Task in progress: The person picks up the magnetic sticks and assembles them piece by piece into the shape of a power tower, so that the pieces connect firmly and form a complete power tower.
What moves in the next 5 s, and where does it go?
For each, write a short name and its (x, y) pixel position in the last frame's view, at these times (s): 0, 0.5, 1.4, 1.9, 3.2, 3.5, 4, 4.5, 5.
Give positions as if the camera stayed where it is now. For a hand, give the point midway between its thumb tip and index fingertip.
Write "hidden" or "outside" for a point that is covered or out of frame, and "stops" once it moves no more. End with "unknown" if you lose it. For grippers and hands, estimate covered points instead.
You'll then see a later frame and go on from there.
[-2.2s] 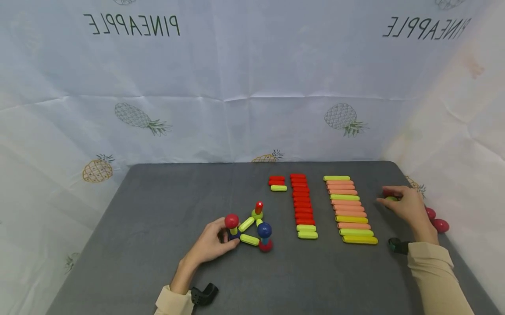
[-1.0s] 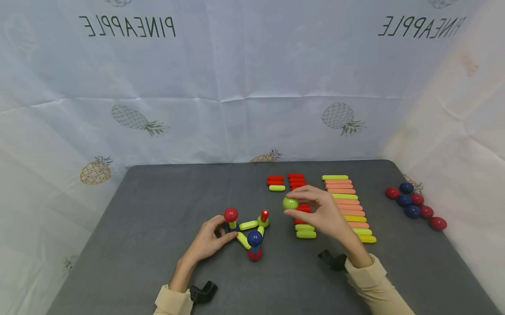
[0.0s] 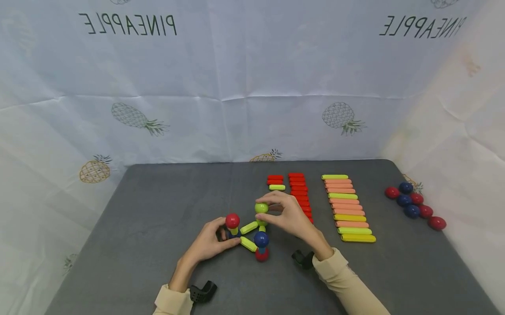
lime green magnetic ball: (261, 207) (261, 206) (260, 207) (260, 207) (269, 215) (268, 215) (268, 210) stops
long yellow magnetic stick: (359, 238) (359, 238) (359, 238) (357, 239) (264, 236) (261, 234) (257, 237) (259, 237) (262, 236)
left hand: (238, 238) (239, 242) (240, 243) (240, 243) (238, 230) (238, 230) (237, 230) (232, 249) (242, 264)
right hand: (256, 214) (255, 212) (341, 229) (350, 246) (262, 244) (259, 242) (258, 244) (257, 245) (270, 237)

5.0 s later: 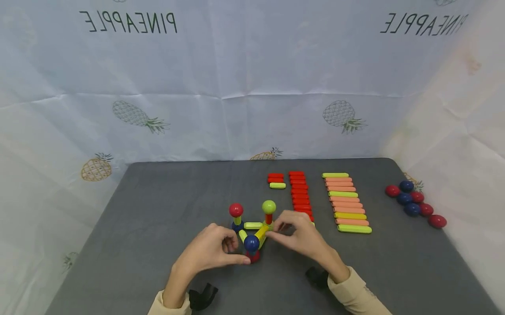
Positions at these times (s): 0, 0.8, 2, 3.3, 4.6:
lime green magnetic ball: (268, 207) (271, 233) (234, 232) (234, 231) (234, 225)
long yellow magnetic stick: (262, 233) (248, 234) (242, 214) (245, 215) (245, 211)
long lime green magnetic stick: (355, 228) (355, 228) (352, 227) (277, 203) (250, 225)
left hand: (243, 261) (232, 240) (240, 239) (234, 237) (235, 231)
right hand: (270, 235) (265, 254) (345, 231) (278, 204) (246, 231)

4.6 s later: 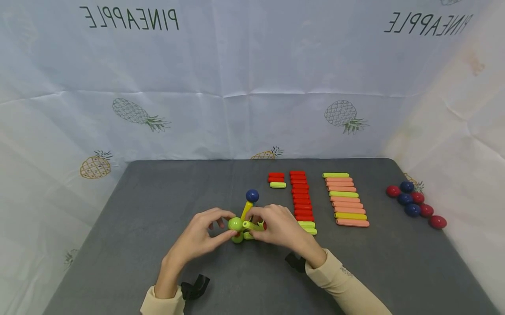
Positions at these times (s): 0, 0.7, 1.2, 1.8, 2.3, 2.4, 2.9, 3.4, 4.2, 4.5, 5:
lime green magnetic ball: (235, 225) (238, 226) (238, 226) (236, 225) (233, 209) (233, 207) (235, 202) (244, 193) (257, 198) stops
long yellow magnetic stick: (246, 211) (248, 210) (247, 216) (248, 211) (252, 214) (252, 213) (252, 212) (258, 208) (268, 220) stops
long lime green magnetic stick: (252, 226) (254, 228) (254, 228) (255, 230) (240, 224) (240, 222) (239, 218) (245, 213) (250, 212) (248, 225) (250, 217)
long peach magnetic stick: (353, 222) (353, 222) (353, 222) (353, 222) (353, 223) (352, 223) (349, 228) (332, 212) (252, 224) (256, 221) (258, 224)
left hand: (235, 230) (238, 232) (238, 233) (242, 242) (235, 228) (234, 225) (243, 248) (246, 243) stops
right hand: (247, 231) (245, 233) (237, 227) (338, 214) (358, 229) (358, 230) (351, 234) (333, 220) (250, 229) (251, 223) (252, 229)

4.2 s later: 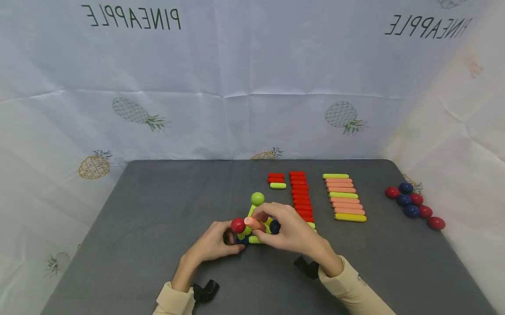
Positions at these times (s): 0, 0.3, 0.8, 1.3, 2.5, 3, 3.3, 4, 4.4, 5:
long lime green magnetic stick: (251, 213) (248, 226) (251, 217) stops
long peach magnetic stick: (255, 224) (258, 221) (260, 225) (259, 227) (260, 233) stops
short lime green magnetic stick: (278, 186) (278, 186) (278, 186) (278, 186) (278, 186) (278, 186) (276, 185) (274, 192) (273, 185) (271, 208)
left hand: (243, 245) (243, 245) (244, 244) (233, 233) (246, 246) (246, 247) (247, 247) (245, 248) (245, 247) (239, 228)
right hand: (252, 230) (252, 223) (253, 230) (253, 235) (260, 228) (280, 183) (277, 187) (276, 198) (272, 187) (270, 210)

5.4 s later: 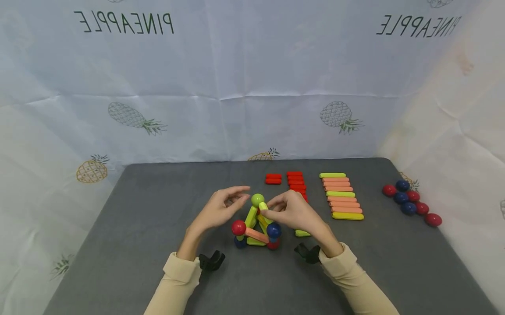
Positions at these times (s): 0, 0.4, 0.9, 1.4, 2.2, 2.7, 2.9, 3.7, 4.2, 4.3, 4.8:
lime green magnetic ball: (257, 200) (259, 200) (256, 202) (238, 208) (251, 199) stops
long yellow magnetic stick: (264, 220) (266, 222) (265, 222) (253, 224) (256, 219) (258, 217) hidden hidden hidden hidden hidden
long lime green magnetic stick: (251, 217) (251, 218) (250, 220) (239, 226) (245, 217) (246, 214) stops
short lime green magnetic stick: (265, 210) (265, 212) (264, 214) (253, 217) (259, 213) (261, 210) (258, 216) hidden hidden hidden (254, 204)
short red magnetic stick: (273, 181) (273, 181) (273, 181) (272, 180) (272, 188) (271, 195) (264, 206) (250, 226) stops
left hand: (248, 197) (257, 202) (256, 204) (240, 212) (248, 201) (234, 211) (235, 228) (238, 233) (237, 231) (237, 231) (238, 235)
right hand: (263, 216) (263, 218) (262, 219) (271, 187) (267, 192) (264, 200) (257, 211) (241, 232) (242, 232) stops

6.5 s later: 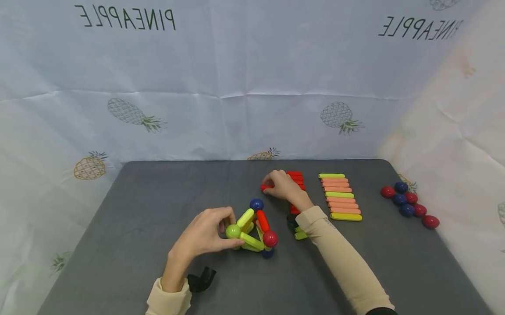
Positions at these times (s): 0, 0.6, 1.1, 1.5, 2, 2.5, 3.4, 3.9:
short red magnetic stick: (263, 220) (263, 214) (264, 209) (264, 209) (265, 211) (262, 212) (263, 217) (263, 217)
short red magnetic stick: (267, 187) (262, 213) (263, 229) (262, 230) (260, 231) (257, 232) stops
right hand: (263, 190) (256, 219) (254, 237) (254, 237) (260, 237) (260, 239) (314, 238) (303, 244)

